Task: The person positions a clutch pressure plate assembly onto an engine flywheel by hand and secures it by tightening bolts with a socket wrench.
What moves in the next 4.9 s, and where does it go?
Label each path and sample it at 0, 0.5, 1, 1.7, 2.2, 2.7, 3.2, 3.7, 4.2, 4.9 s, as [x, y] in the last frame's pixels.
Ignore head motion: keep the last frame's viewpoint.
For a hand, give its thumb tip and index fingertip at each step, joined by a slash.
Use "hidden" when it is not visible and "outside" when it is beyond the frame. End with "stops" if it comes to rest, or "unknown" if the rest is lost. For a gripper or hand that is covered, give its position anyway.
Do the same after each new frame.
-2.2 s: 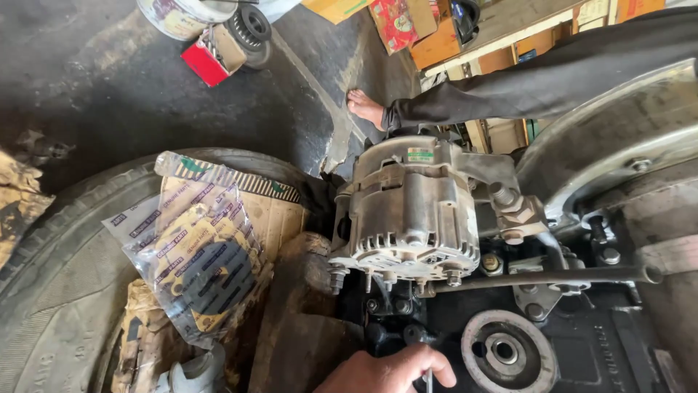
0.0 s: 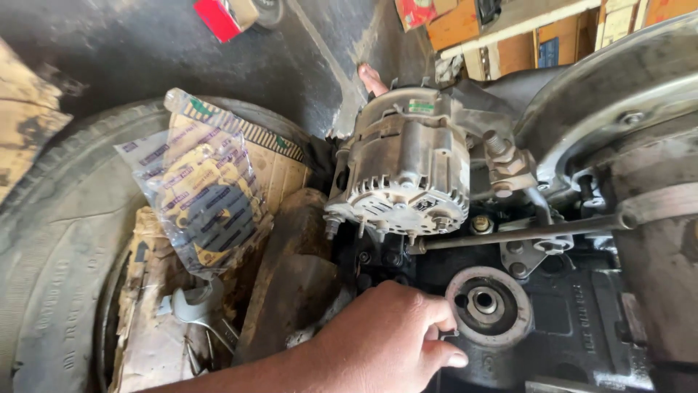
left hand: [459, 359]/[450, 343] [468, 373]/[461, 370] [473, 347]/[462, 329] [464, 331]/[463, 323] [460, 327]/[456, 315] [455, 327]/[455, 314] [460, 336]/[459, 324] [447, 331]/[447, 318] [456, 341]/[448, 320] [462, 347]/[455, 326]

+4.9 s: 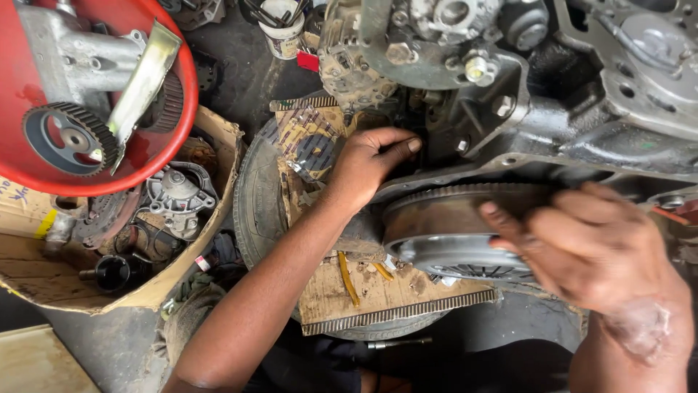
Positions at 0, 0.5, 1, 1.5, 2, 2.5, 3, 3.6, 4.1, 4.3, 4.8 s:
toothed flywheel with silver clutch pressure plate: [471, 235] [470, 239] [454, 235] [470, 240] [458, 238] [462, 248] [479, 247] [466, 244] [474, 253] [481, 254] [503, 243]
left hand: [417, 147]/[419, 141] [417, 148]/[419, 141] [418, 148]/[419, 141] [420, 146]/[421, 138] [419, 146]/[420, 139] [422, 147]/[421, 141] [412, 143]/[412, 139] [411, 148]/[410, 143] [403, 144]/[403, 142] [400, 144]/[404, 138] [422, 266]/[416, 139]
right hand: [510, 232]/[504, 217] [532, 240]/[540, 205] [484, 232]/[476, 212] [503, 242]/[500, 212] [509, 228]/[477, 211] [500, 235]/[452, 212] [546, 237]/[552, 207] [523, 222]/[499, 212] [506, 244]/[476, 213] [524, 246]/[524, 221] [608, 261]/[624, 238]

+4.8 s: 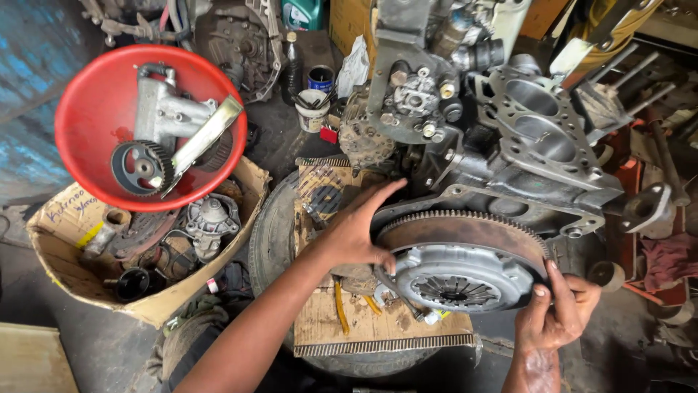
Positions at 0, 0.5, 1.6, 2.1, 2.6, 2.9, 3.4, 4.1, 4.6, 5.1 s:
toothed flywheel with silver clutch pressure plate: [460, 263] [459, 260] [454, 251] [453, 252] [453, 252] [442, 255] [436, 258] [443, 247] [438, 242] [436, 249]
left hand: [396, 265]/[399, 179] [387, 266]/[400, 193] [396, 253]/[398, 182] [398, 257]/[398, 182] [397, 255]/[396, 185] [389, 261]/[394, 182] [393, 263]/[395, 189] [413, 250]/[402, 219] [413, 240]/[411, 226] [416, 248]/[411, 226]
right hand: [536, 280]/[548, 265] [543, 278]/[549, 264] [476, 249]/[494, 219] [480, 250]/[499, 223] [481, 246]/[495, 222] [454, 246]/[455, 222] [443, 255]/[442, 224] [446, 246]/[443, 217] [451, 243]/[445, 216] [450, 250]/[448, 222]

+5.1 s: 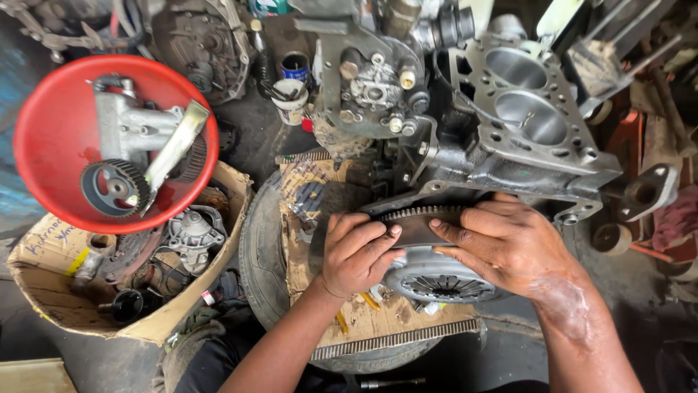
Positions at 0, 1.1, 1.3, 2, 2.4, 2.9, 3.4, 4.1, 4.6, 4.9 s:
toothed flywheel with silver clutch pressure plate: [428, 254] [465, 248] [462, 248] [455, 262] [468, 259] [480, 264] [468, 265] [452, 266] [457, 263] [436, 260]
left hand: [407, 253]/[399, 230] [446, 234]/[474, 234] [448, 236]/[468, 236] [424, 247]/[447, 244] [467, 260]/[489, 251] [470, 256]/[488, 256] [497, 267]/[524, 266] [365, 195]/[382, 189] [387, 224]/[384, 186] [388, 218]/[385, 182]
right hand: [443, 255]/[437, 225] [526, 274]/[533, 254] [527, 274]/[532, 255] [506, 265]/[527, 247] [527, 275]/[533, 256] [509, 268]/[539, 247] [517, 269]/[531, 259] [522, 286]/[533, 283] [524, 286]/[545, 264] [454, 266]/[457, 235]

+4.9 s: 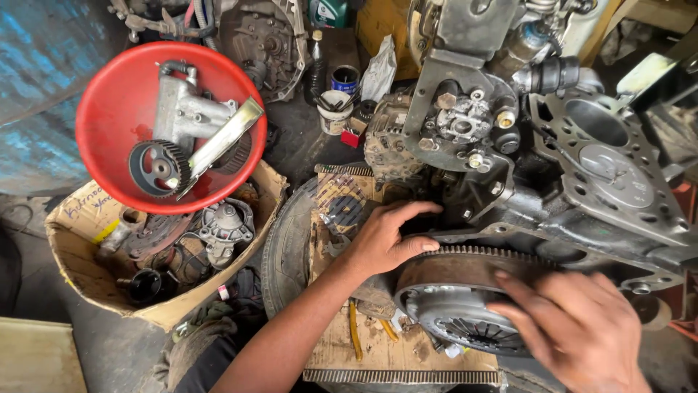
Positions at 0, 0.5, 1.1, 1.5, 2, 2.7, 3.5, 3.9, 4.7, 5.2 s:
toothed flywheel with silver clutch pressure plate: [485, 300] [489, 299] [482, 300] [466, 300] [490, 306] [470, 304] [471, 308] [499, 293] [503, 275] [487, 287]
left hand: [436, 246]/[435, 207] [438, 243]/[436, 212] [433, 243]/[432, 213] [433, 246]/[428, 219] [436, 246]/[428, 222] [434, 246]/[429, 209] [436, 245]/[431, 211] [434, 253]/[430, 222] [435, 246]/[404, 234] [438, 244]/[427, 219]
right hand: [505, 310]/[514, 277] [498, 302]/[487, 270] [527, 304]/[533, 280] [461, 292]/[440, 259] [538, 307]/[527, 270] [482, 295]/[445, 261] [471, 309]/[446, 287] [417, 327]/[423, 320] [458, 311]/[448, 281] [473, 308]/[446, 285]

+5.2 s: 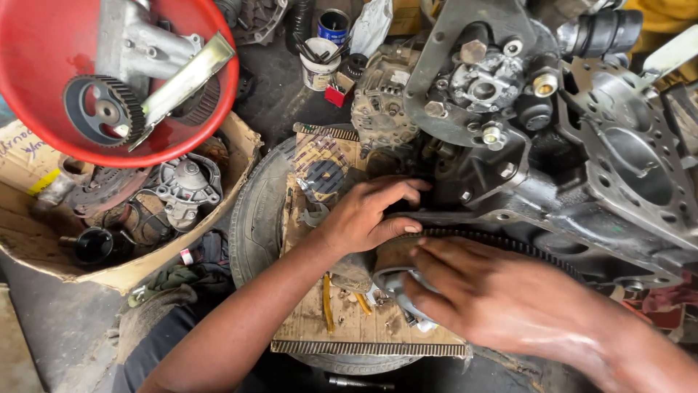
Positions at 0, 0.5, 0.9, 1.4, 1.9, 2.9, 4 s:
toothed flywheel with silver clutch pressure plate: [469, 282] [490, 271] [476, 288] [470, 289] [477, 287] [471, 287] [501, 279]
left hand: [420, 229]/[410, 200] [420, 232]/[391, 214] [415, 224]/[407, 186] [431, 226]/[426, 183] [434, 228]/[427, 160] [443, 234]/[402, 206] [434, 232]/[396, 205]
right hand: [451, 302]/[425, 275] [453, 310]/[429, 272] [560, 348]/[536, 300] [535, 329]/[512, 301] [438, 314]/[412, 284] [492, 316]/[501, 304] [449, 315]/[438, 282]

